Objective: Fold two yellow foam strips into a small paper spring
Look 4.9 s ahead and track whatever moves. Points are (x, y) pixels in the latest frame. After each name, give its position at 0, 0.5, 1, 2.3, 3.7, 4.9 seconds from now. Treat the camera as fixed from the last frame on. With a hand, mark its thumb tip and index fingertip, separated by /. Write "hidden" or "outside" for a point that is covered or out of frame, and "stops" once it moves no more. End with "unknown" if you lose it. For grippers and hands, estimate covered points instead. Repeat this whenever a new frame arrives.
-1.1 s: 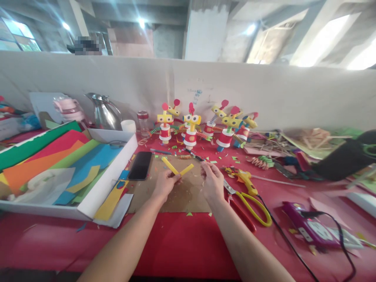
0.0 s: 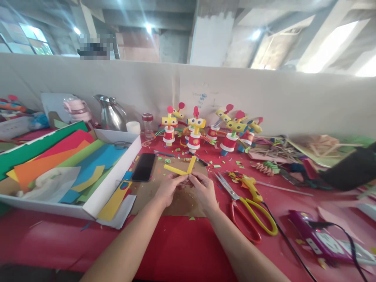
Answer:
left hand: (188, 175)/(190, 175) (187, 174)/(188, 175) (189, 176)/(188, 176) (187, 177)/(187, 176) (185, 174)/(184, 172) (183, 172)/(180, 174)
right hand: (190, 175)/(187, 173) (190, 174)/(186, 174) (191, 175)/(188, 176) (193, 174)/(191, 174) (189, 176)/(186, 170) (209, 168)/(204, 179)

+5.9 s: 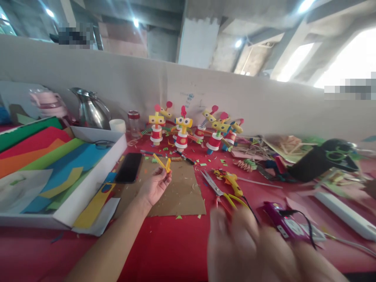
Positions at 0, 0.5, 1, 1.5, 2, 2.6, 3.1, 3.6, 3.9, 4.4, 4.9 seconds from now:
joined yellow foam strips: (164, 165) (171, 170) (173, 172) (171, 170) (173, 170) (171, 169) (172, 169) (173, 169) (172, 171) stops
left hand: (167, 171)/(166, 167) (171, 176)/(167, 171) (172, 176)/(174, 169) (174, 175)/(171, 169) (174, 174)/(173, 173) (173, 173)/(170, 171) (174, 174)/(173, 174) (174, 174)/(174, 174) (174, 175)/(173, 174) (178, 176)/(176, 176) (177, 176)/(175, 174)
right hand: (198, 206)/(195, 197) (170, 181)/(170, 172) (174, 179)/(172, 178) (174, 176)/(172, 172) (178, 174)/(174, 173) (173, 177)/(173, 171) (177, 176)/(175, 173) (177, 178)/(175, 173) (177, 178)/(175, 175) (180, 173)/(177, 177) (180, 174)/(177, 176)

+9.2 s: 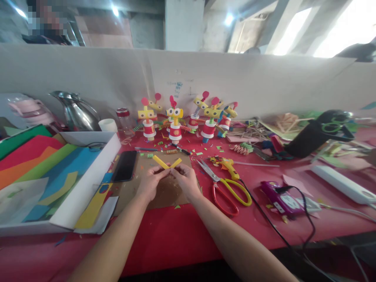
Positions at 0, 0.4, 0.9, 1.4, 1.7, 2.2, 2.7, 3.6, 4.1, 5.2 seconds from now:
left hand: (171, 169)/(170, 164) (170, 170)/(168, 167) (171, 170)/(170, 167) (171, 169)/(170, 167) (165, 167)/(164, 166) (167, 169)/(165, 165) (168, 168)/(165, 166) (167, 170)/(163, 158) (168, 171)/(166, 161) (167, 166)/(165, 165)
right hand: (172, 169)/(172, 171) (171, 169)/(172, 174) (172, 167)/(173, 170) (172, 167)/(172, 170) (172, 166)/(170, 165) (170, 171)/(167, 169) (170, 168)/(167, 167) (167, 174)/(166, 168) (167, 176)/(166, 172) (170, 167)/(167, 166)

